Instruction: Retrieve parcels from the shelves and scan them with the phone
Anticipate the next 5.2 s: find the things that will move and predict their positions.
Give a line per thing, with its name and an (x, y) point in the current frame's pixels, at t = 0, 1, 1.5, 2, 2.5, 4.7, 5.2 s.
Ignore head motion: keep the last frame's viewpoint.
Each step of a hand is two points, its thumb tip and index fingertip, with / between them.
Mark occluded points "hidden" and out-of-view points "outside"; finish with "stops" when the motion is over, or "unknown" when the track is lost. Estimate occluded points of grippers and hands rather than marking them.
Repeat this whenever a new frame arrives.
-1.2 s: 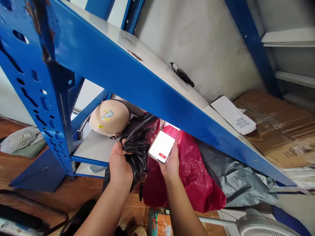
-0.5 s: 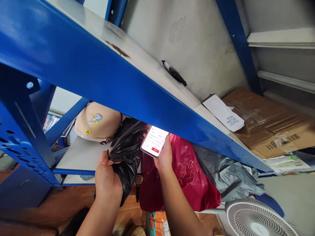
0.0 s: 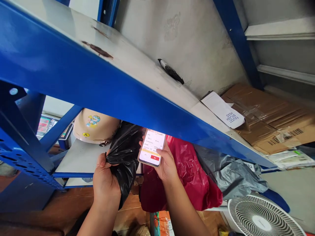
smartphone: (152, 146) (159, 198) (164, 209) (169, 223) outside hidden (149, 172)
black plastic parcel: (125, 153) (127, 155) (137, 167) (135, 165) (134, 174) (144, 162) (155, 157)
left hand: (114, 160)/(104, 164) (119, 158)/(110, 162) (179, 181)/(174, 158) (167, 175)/(171, 166) (149, 160)/(147, 168) (143, 138)/(136, 133) unknown
right hand: (156, 147)/(155, 133) (168, 233)/(155, 184) unknown

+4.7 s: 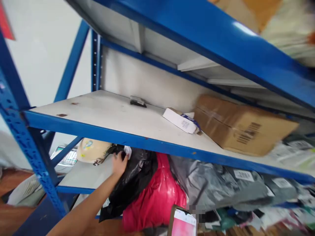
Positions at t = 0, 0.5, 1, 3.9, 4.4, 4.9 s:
smartphone: hidden (118, 178) (119, 162) (93, 198) (106, 198) (136, 224)
black plastic parcel: (131, 178) (146, 174) (159, 171) (158, 174) (153, 181) (138, 179)

